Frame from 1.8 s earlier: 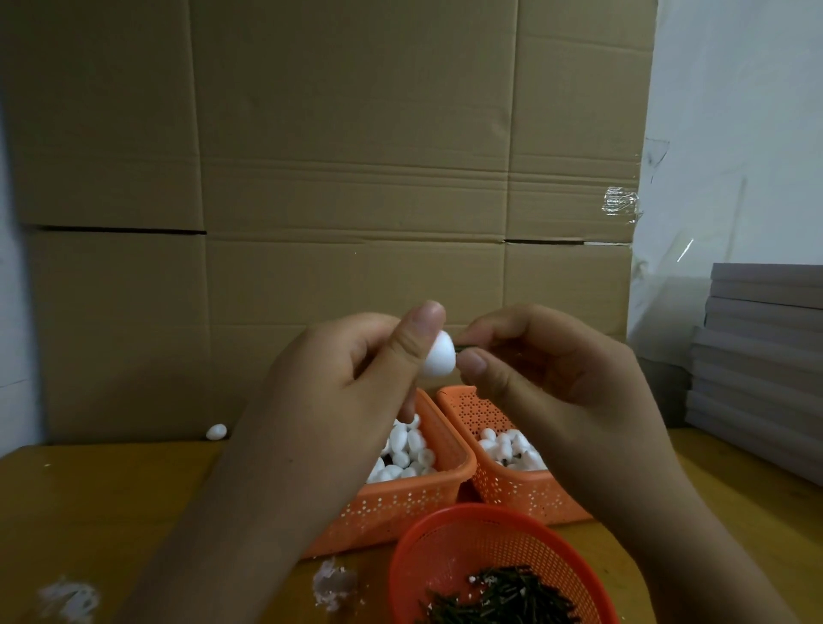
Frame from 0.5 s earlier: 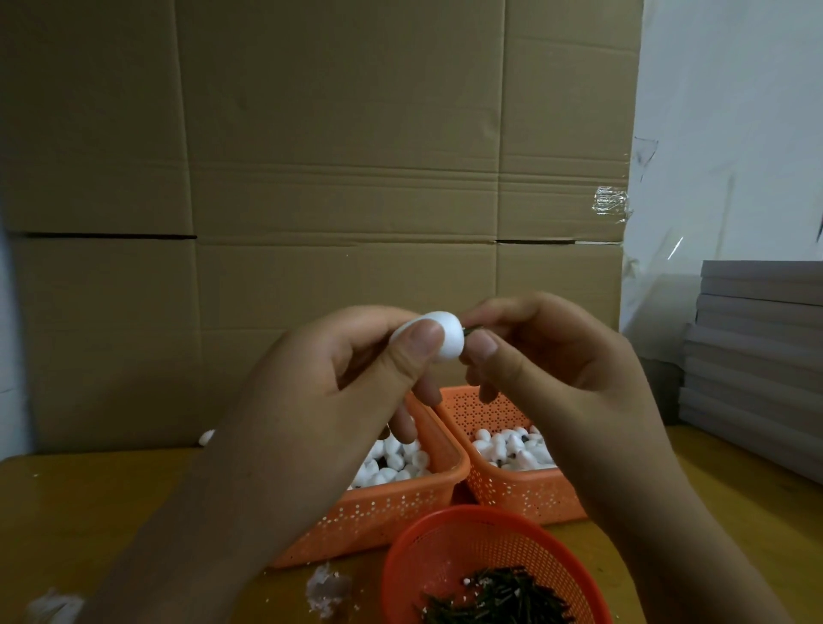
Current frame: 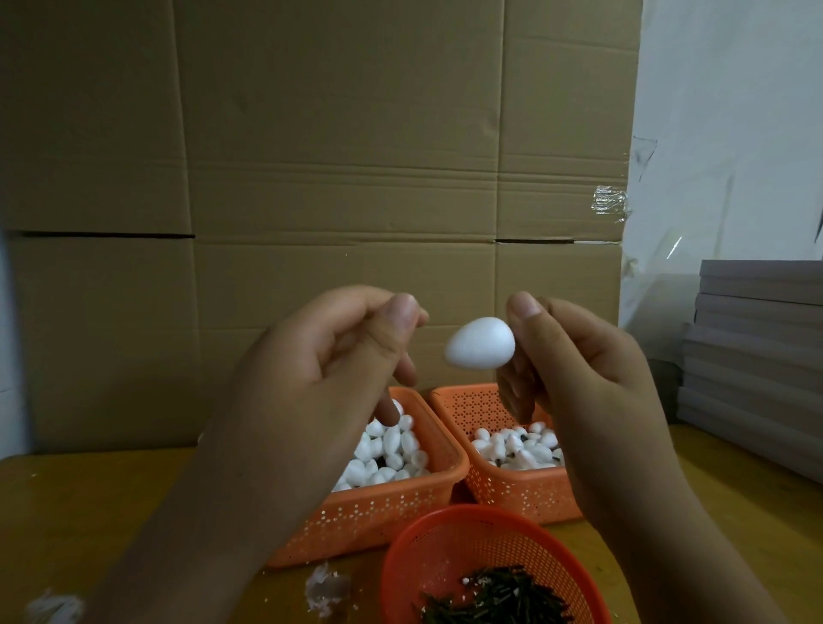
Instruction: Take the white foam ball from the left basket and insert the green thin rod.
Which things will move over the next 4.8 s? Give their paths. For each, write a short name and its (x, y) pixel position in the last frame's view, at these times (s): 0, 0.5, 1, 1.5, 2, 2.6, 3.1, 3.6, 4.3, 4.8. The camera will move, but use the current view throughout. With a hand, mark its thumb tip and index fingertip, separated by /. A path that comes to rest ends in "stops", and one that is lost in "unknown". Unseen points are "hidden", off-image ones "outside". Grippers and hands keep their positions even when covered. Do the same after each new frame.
white foam ball: (481, 344) (449, 341) (428, 337) (432, 348) (451, 309) (471, 344) (466, 311) (459, 310) (455, 346) (447, 328)
thin green rod: (473, 328) (480, 323) (465, 330) (465, 335) (485, 336) (507, 336) hidden hidden (452, 309) (466, 346)
left hand: (412, 298)/(439, 312) (474, 358)/(469, 317) (453, 341)/(461, 302) (448, 361)/(473, 331) (444, 337)/(440, 254) (386, 289)/(421, 297) (446, 357)/(447, 281) (435, 331)/(454, 292) (462, 377)/(472, 333) (411, 314)/(473, 354)
right hand: (516, 305)/(516, 381) (522, 302)/(489, 369) (479, 339)/(460, 332) (477, 336)/(460, 341) (496, 319)/(473, 327) (520, 301)/(514, 382) (514, 306)/(491, 348) (494, 328)/(478, 315) (496, 330)/(449, 279) (446, 354)/(442, 296)

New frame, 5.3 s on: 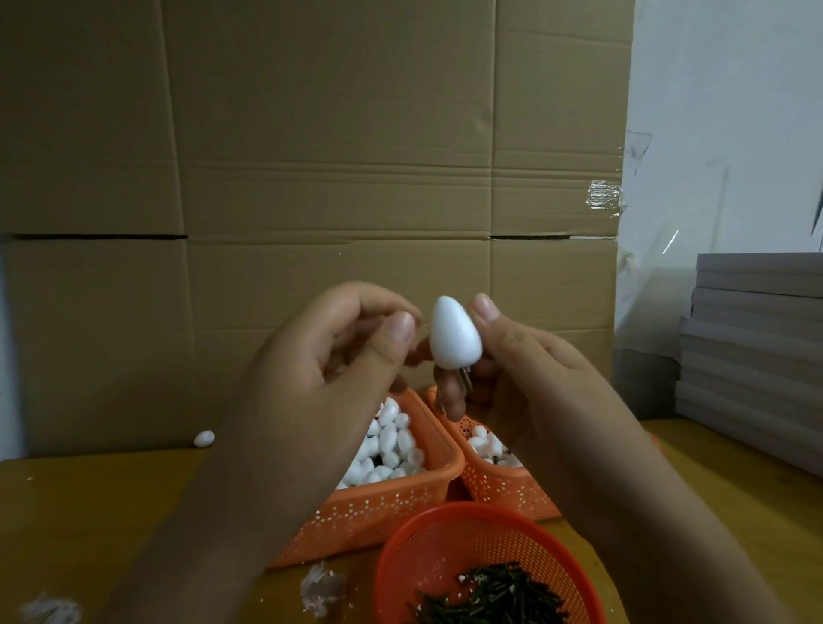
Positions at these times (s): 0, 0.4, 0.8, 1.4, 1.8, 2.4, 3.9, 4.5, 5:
white foam ball: (454, 333) (436, 346) (516, 398) hidden hidden hidden hidden hidden hidden
white foam ball: hidden hidden hidden hidden hidden hidden (382, 355) (405, 317) (398, 318)
left hand: (423, 325)/(439, 325) (435, 351)/(426, 330) (375, 325)/(391, 310) (302, 288)/(334, 283) (211, 250)/(242, 250) (108, 237)/(117, 227) (367, 328)/(385, 315) (390, 332)/(424, 294) (414, 325)/(405, 296)
right hand: (471, 302)/(419, 376) (444, 323)/(409, 371) (504, 403)/(497, 384) (445, 487)/(434, 482) (413, 456)/(401, 459) (391, 442)/(398, 456) (384, 364)/(376, 331) (412, 359)/(415, 324) (401, 348)/(391, 299)

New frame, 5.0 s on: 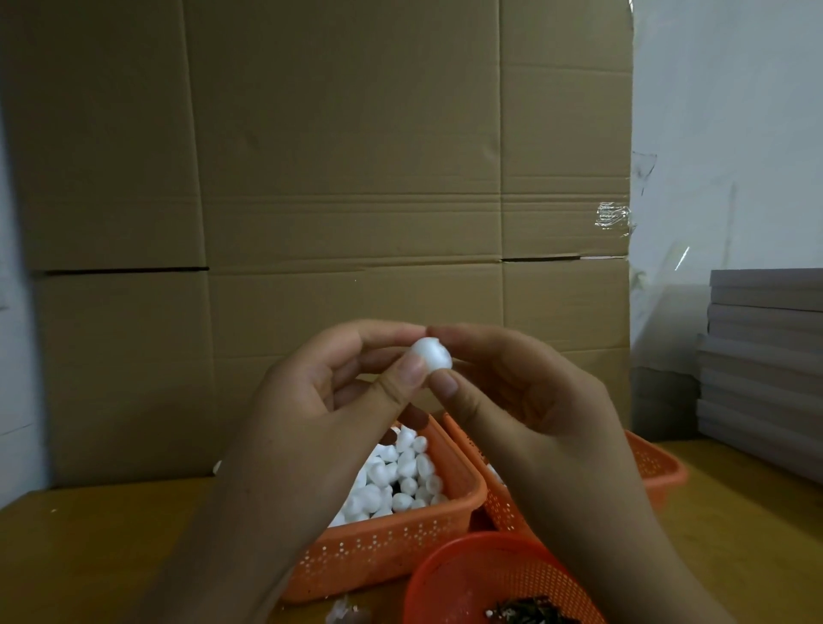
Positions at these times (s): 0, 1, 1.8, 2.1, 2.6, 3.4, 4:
white foam ball: (430, 356) (429, 367) (416, 355) (405, 344) (425, 365) (424, 348) (400, 353)
left hand: (446, 364)/(434, 334) (464, 364)/(462, 360) (435, 370)/(424, 339) (415, 361)/(419, 337) (459, 374)/(446, 347) (440, 366)/(417, 336) (420, 347)/(430, 345)
right hand: (434, 386)/(422, 337) (443, 371)/(421, 355) (474, 358)/(452, 378) (468, 364)/(430, 365) (480, 358)/(449, 314) (498, 340)/(461, 327) (465, 355)/(436, 343)

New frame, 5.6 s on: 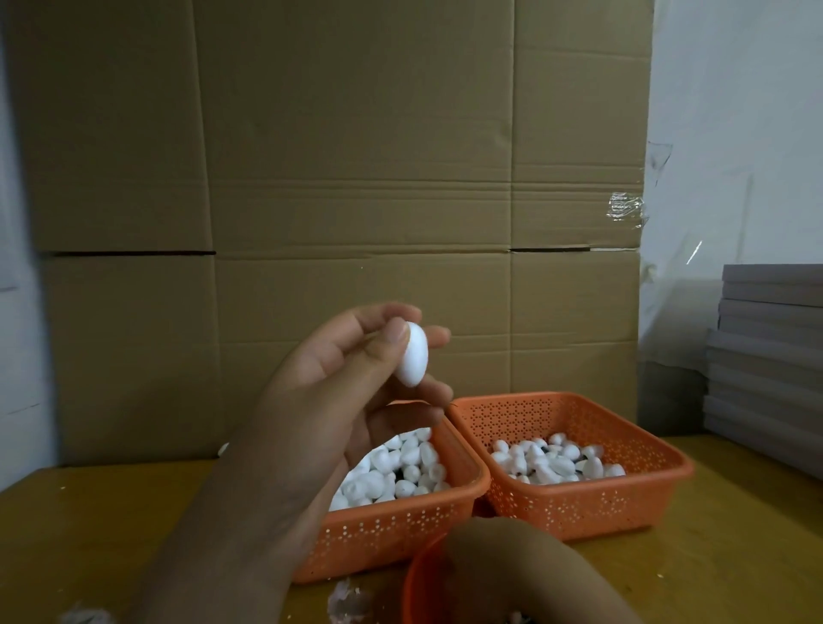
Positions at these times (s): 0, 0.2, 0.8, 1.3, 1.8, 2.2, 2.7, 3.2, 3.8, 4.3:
white foam ball: hidden hidden hidden (403, 351) (389, 358) (360, 338) (400, 332) (390, 307) (398, 332) (407, 336)

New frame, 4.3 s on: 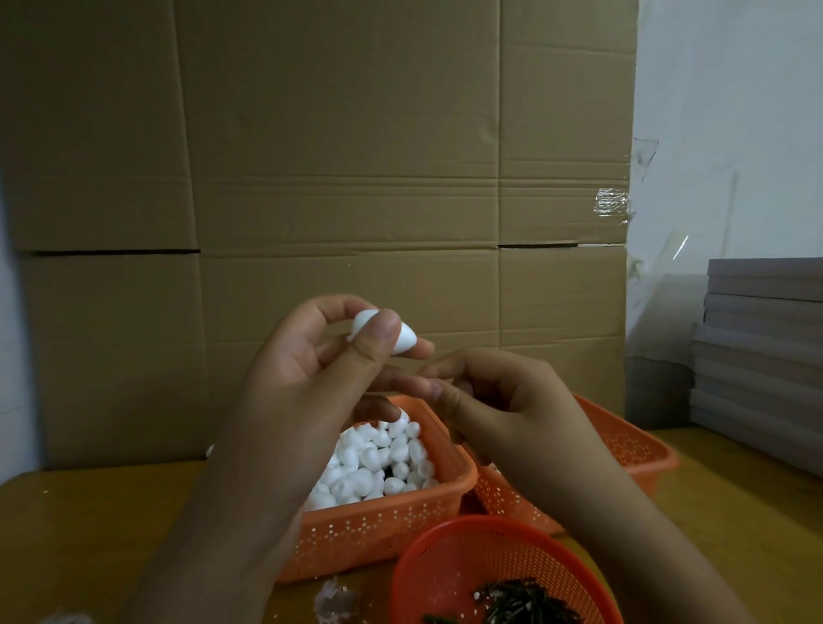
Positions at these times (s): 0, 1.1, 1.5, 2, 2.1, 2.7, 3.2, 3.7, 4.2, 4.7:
white foam ball: (383, 332) (392, 329) (384, 337) (372, 335) (376, 337) (392, 343) (412, 359) (426, 370) (417, 361) (400, 355)
thin green rod: hidden hidden hidden (454, 333) (451, 332) (429, 343) (432, 361) (435, 355) (438, 350) (426, 355)
left hand: (412, 317)/(395, 319) (366, 321)/(409, 302) (358, 307)/(422, 311) (343, 309)/(409, 319) (347, 309)/(415, 323) (363, 313)/(419, 324) (387, 322)/(438, 349) (412, 330)/(452, 367) (386, 321)/(445, 368) (368, 312)/(422, 352)
right hand: (422, 386)/(409, 393) (429, 361)/(401, 349) (411, 374)/(406, 361) (486, 340)/(447, 326) (481, 341)/(447, 323) (458, 350)/(443, 348) (444, 356)/(435, 365) (448, 348)/(446, 374) (445, 338)/(438, 361) (439, 351)/(435, 365)

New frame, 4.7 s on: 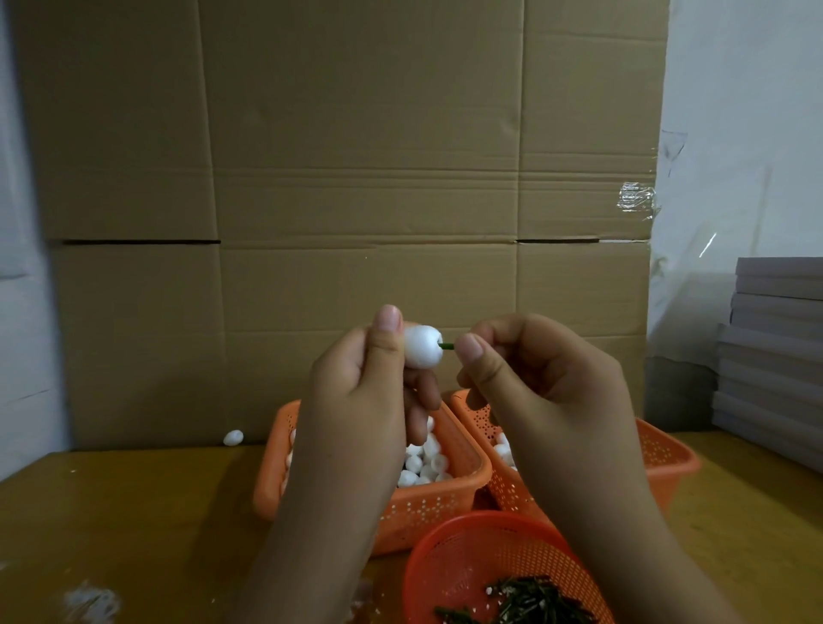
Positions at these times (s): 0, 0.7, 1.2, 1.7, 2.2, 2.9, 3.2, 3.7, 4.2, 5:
white foam ball: (420, 346) (438, 351) (428, 345) (428, 332) (460, 349) (428, 346) (443, 353) (463, 349) (447, 341) (517, 418)
thin green rod: (447, 346) (461, 346) (451, 345) (475, 347) (499, 348) (460, 338) (474, 345) (498, 346) (485, 349) hidden
left hand: (389, 302)/(443, 344) (409, 311)/(455, 344) (400, 301)/(449, 339) (383, 292)/(441, 316) (462, 359)/(469, 318) (413, 314)/(454, 342) (413, 289)/(444, 326) (473, 382)/(470, 330) (459, 353)/(457, 330) (354, 291)/(382, 305)
right hand: (461, 342)/(457, 357) (473, 337)/(466, 355) (462, 342)/(452, 359) (463, 347)/(451, 366) (508, 311)/(514, 402) (468, 356)/(453, 342) (483, 336)/(473, 366) (511, 318)/(518, 400) (494, 326)/(479, 386) (529, 401)/(534, 412)

